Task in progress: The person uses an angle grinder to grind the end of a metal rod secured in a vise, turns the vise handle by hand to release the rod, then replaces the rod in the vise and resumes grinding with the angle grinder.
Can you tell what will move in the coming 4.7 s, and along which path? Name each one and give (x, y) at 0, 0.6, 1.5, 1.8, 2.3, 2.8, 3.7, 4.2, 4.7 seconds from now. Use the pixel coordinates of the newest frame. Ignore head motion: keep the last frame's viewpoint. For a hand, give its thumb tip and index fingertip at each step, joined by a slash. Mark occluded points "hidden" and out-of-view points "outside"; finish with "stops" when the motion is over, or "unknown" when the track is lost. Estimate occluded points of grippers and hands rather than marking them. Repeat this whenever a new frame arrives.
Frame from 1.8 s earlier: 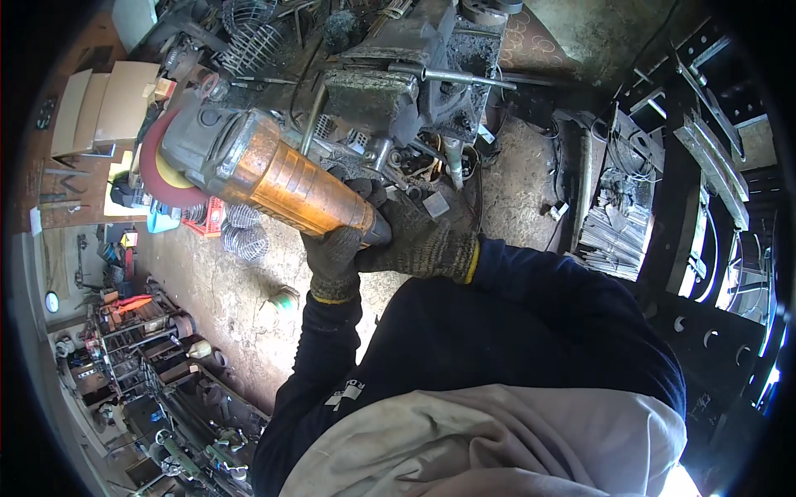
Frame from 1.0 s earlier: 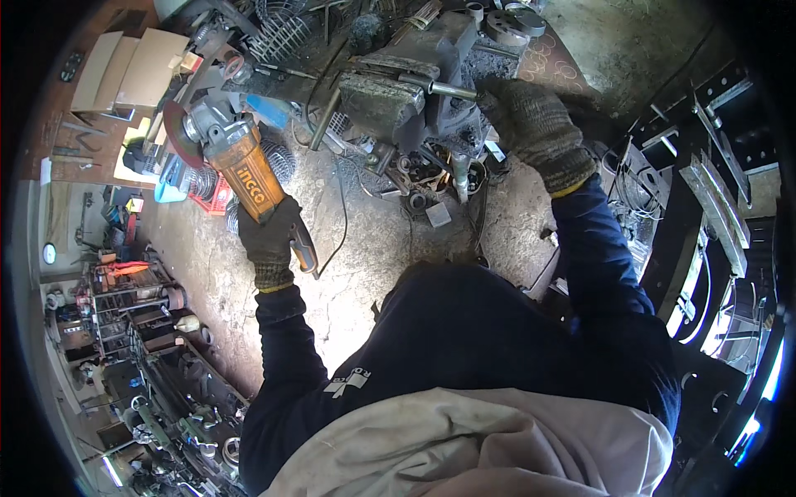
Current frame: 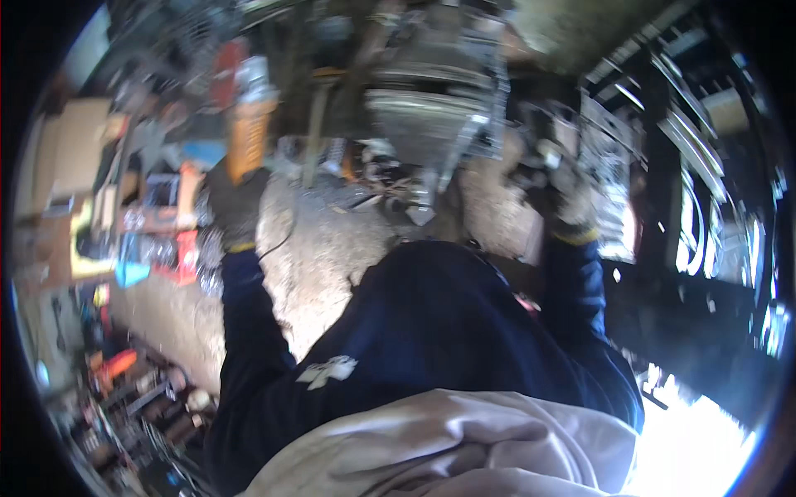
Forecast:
orange angle grinder: (249, 130) (251, 108) (260, 93) (263, 90) (264, 89) (270, 80) (273, 78) (268, 97) (268, 97)
shiny steel rod: (549, 154) (543, 172) (553, 184) (552, 182) (550, 177) (547, 165) (519, 89) (459, 85) (255, 135)
left hand: (259, 169)/(238, 159) (264, 140)/(236, 129) (265, 127)/(237, 108) (266, 122)/(239, 105) (270, 118)/(248, 113) (277, 111)/(250, 105) (287, 102)/(260, 101) (310, 124)/(295, 104) (283, 137)/(299, 134)
right hand: (565, 160)/(537, 142) (559, 182)/(539, 164) (570, 198)/(559, 179) (560, 200)/(564, 184) (573, 196)/(567, 185) (566, 180)/(556, 173) (520, 115)/(511, 113) (483, 129)/(473, 93) (385, 226)/(369, 165)

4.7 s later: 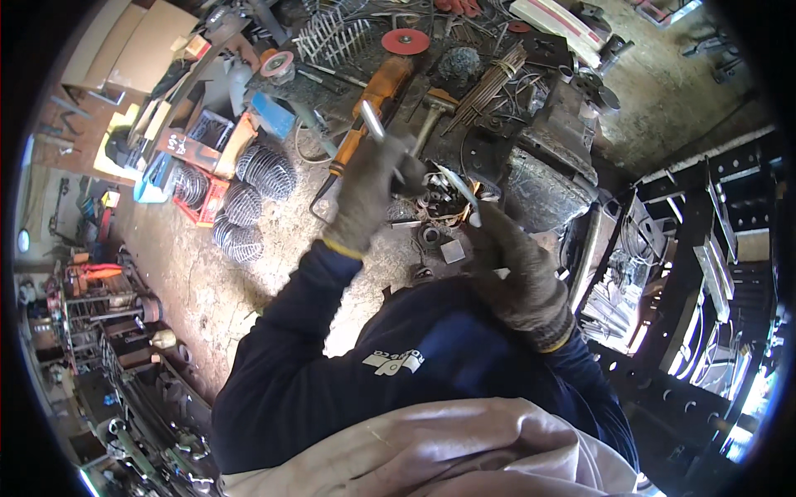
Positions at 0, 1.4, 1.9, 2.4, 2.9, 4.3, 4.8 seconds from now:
shiny steel rod: (377, 128) (345, 80) hidden hidden hidden hidden hidden
steel vise handle: hidden (521, 282) (502, 276) (464, 252) hidden (587, 274) (536, 251)
left hand: (403, 143)/(411, 146) (324, 52)/(324, 62) (362, 124)/(367, 115) (551, 198)/(564, 143) (587, 213)/(594, 159) (583, 212)/(586, 159) (574, 217)/(591, 164)
right hand: (475, 266)/(484, 208) (484, 266)/(493, 252) (459, 258)/(464, 239) (455, 254)/(456, 232) (467, 261)/(468, 247) (610, 298)/(585, 256) (562, 248)/(551, 225)

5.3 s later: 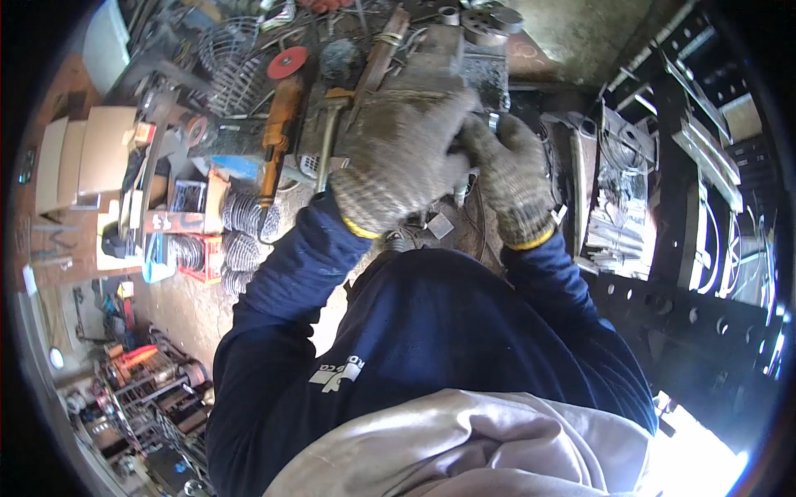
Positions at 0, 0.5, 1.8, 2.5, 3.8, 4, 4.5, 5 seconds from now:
short steel sleeve: (419, 151) (387, 170) (424, 18) (425, 15) hidden hidden hidden hidden
stepped steel rod with dark sleeve: (257, 128) (257, 128) (257, 128) (257, 128) (257, 128) (257, 128) (251, 123) (244, 117)
left hand: (463, 155)/(482, 95) (402, 188)/(392, 155) (399, 56)/(401, 45) (406, 30)/(413, 21) (204, 110)/(202, 94) (239, 141)/(238, 131) (258, 129)/(263, 123) (232, 125)/(231, 104)
right hand: (471, 122)/(470, 123) (456, 190)/(467, 169) (387, 123)/(414, 100) (389, 120)/(401, 98) (404, 117)/(418, 93) (417, 114)/(435, 92) (427, 116)/(440, 98) (401, 118)/(425, 102)

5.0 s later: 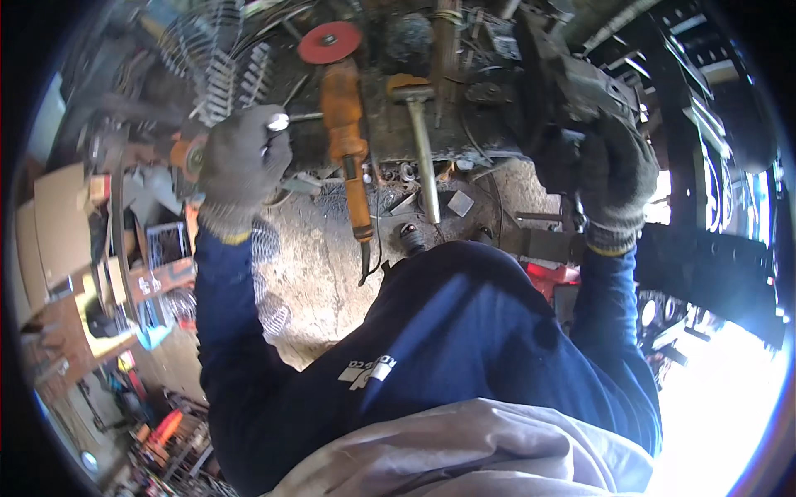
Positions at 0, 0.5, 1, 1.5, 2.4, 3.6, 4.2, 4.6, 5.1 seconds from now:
stepped steel rod with dark sleeve: (275, 124) (558, 190) (628, 217) (642, 186) (634, 142) (637, 140) (623, 142) stops
steel vise handle: hidden hidden hidden (481, 191) (482, 203) (553, 211) (508, 202) (498, 207) (477, 215)
left hand: (279, 136)/(274, 102) (538, 186)/(525, 112) (605, 226)/(602, 170) (505, 208)/(513, 215) (491, 205)/(491, 214) (587, 259)/(595, 209) (543, 223)/(534, 209) (519, 217)/(509, 210) (461, 226)/(454, 212)
right hand: (590, 135)/(600, 118) (595, 232)/(583, 202) (639, 235)/(625, 214) (650, 204)/(637, 184) (646, 153)/(632, 138) (644, 155)/(639, 130) (635, 154)/(629, 132) stops

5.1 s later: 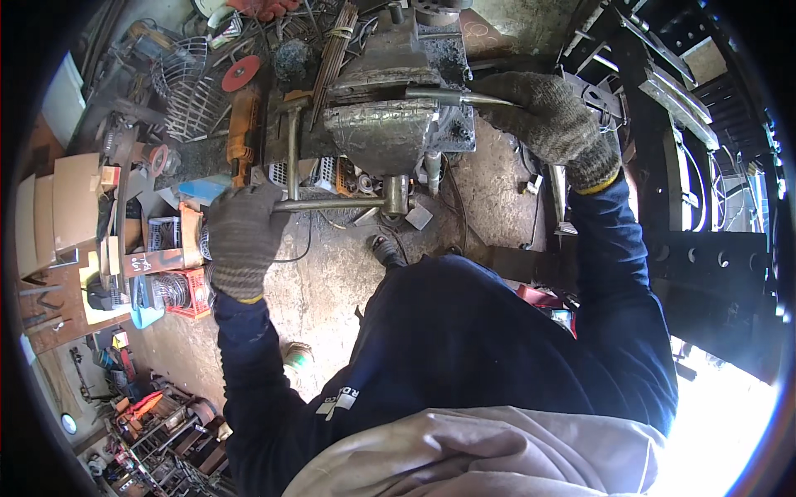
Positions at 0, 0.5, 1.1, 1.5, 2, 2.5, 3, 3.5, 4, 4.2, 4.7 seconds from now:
steel vise handle: (326, 204) (365, 205) (399, 206) (358, 207) (324, 199) (327, 195) (359, 210) (392, 210) (333, 204) (320, 197) (354, 185)
left hand: (291, 208)/(281, 195) (497, 232)/(508, 162) (433, 214)/(417, 178) (337, 205)/(343, 186) (245, 197)/(254, 165) (249, 178)/(259, 160) (353, 204)/(357, 207) (402, 210)/(410, 212) (277, 192)/(283, 190) (248, 176)/(257, 169) (282, 145)/(294, 112)
right hand: (491, 114)/(480, 86) (489, 113)/(472, 84) (486, 110)/(473, 87) (487, 112)/(467, 81) (480, 109)/(467, 84) (479, 109)/(466, 83) (479, 105)/(463, 79) (478, 110)/(461, 79) stops

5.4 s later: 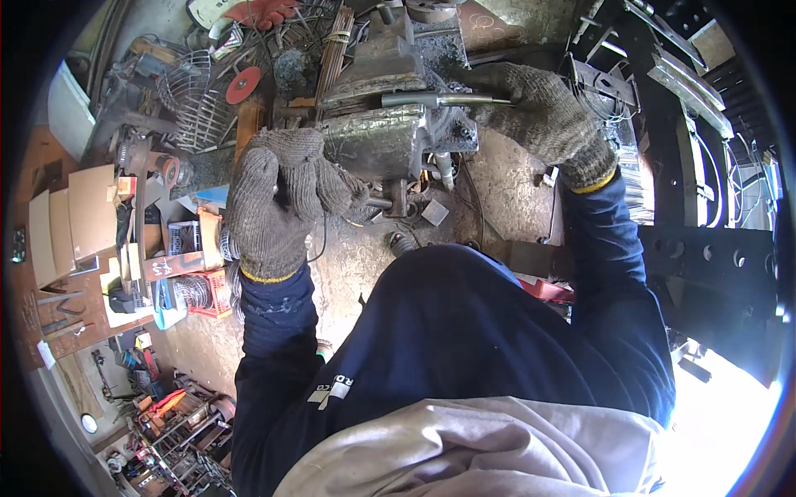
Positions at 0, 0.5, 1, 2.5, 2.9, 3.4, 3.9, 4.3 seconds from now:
steel vise handle: (374, 201) (376, 203) (378, 203) (408, 184) (400, 204) (398, 213) (400, 199) hidden
left hand: (251, 162)/(304, 139) (245, 155)/(292, 143) (264, 158)/(310, 153) (396, 199)/(422, 187) (402, 257)/(435, 225) (436, 248)/(453, 227) (426, 250)/(454, 218) (453, 244)/(459, 221)
right hand: (478, 115)/(465, 73) (486, 101)/(480, 91) (486, 102)/(481, 89) (382, 240)/(375, 207) (371, 222)/(357, 222) (362, 227)/(352, 225) (369, 225)/(361, 219) (368, 229)/(364, 222)

